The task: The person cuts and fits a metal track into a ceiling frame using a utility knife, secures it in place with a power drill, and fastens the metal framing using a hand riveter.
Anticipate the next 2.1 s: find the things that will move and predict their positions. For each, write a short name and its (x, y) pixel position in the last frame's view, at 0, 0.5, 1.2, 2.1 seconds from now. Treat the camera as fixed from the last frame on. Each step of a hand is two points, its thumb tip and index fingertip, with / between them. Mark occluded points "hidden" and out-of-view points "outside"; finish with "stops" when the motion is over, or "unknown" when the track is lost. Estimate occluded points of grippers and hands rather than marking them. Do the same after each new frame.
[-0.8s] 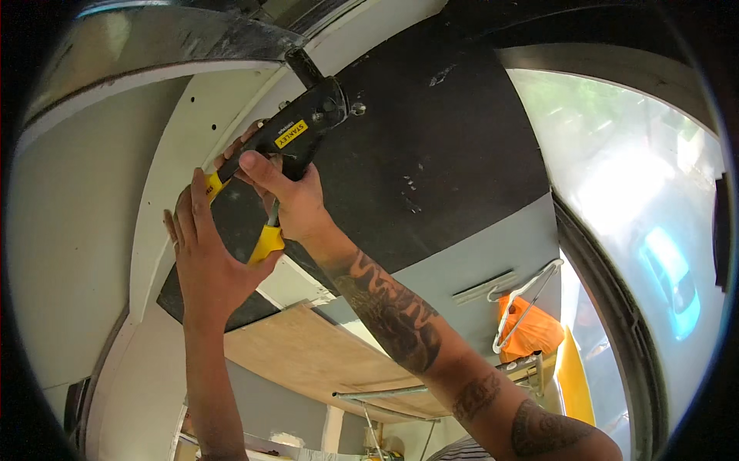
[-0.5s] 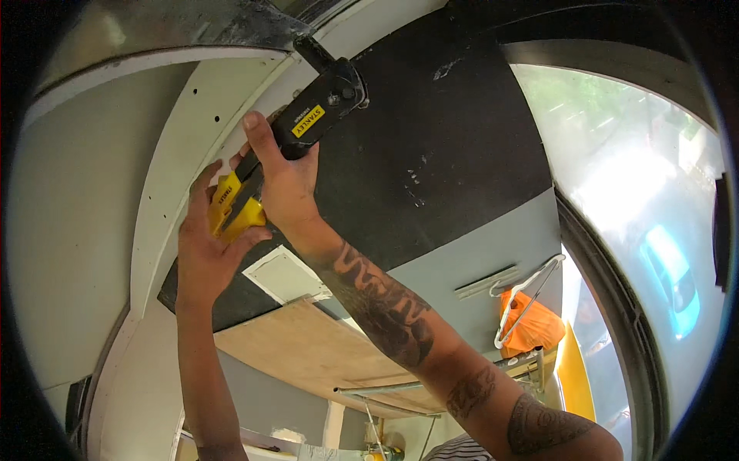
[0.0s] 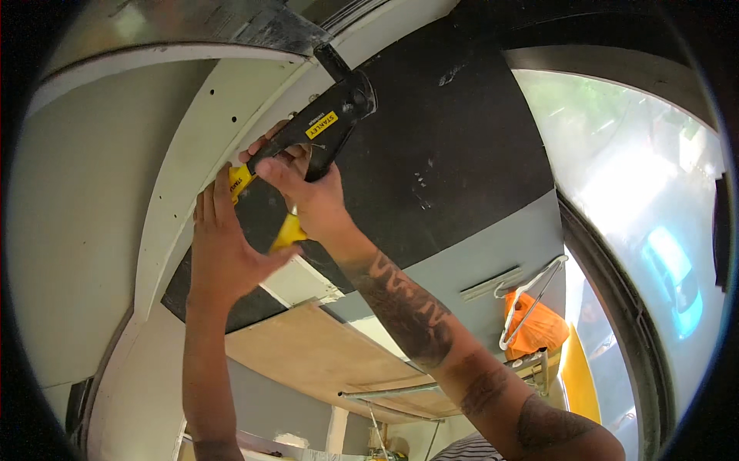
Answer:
black and yellow Stanley hand riveter: (303, 138) (303, 137) (301, 136) (478, 391)
left hand: (277, 218)/(236, 168) (265, 199)/(239, 172) (284, 213)/(233, 158) (420, 410)/(432, 401)
right hand: (257, 167)/(264, 132) (269, 176)/(275, 135) (259, 163)/(265, 136) (471, 407)/(490, 380)

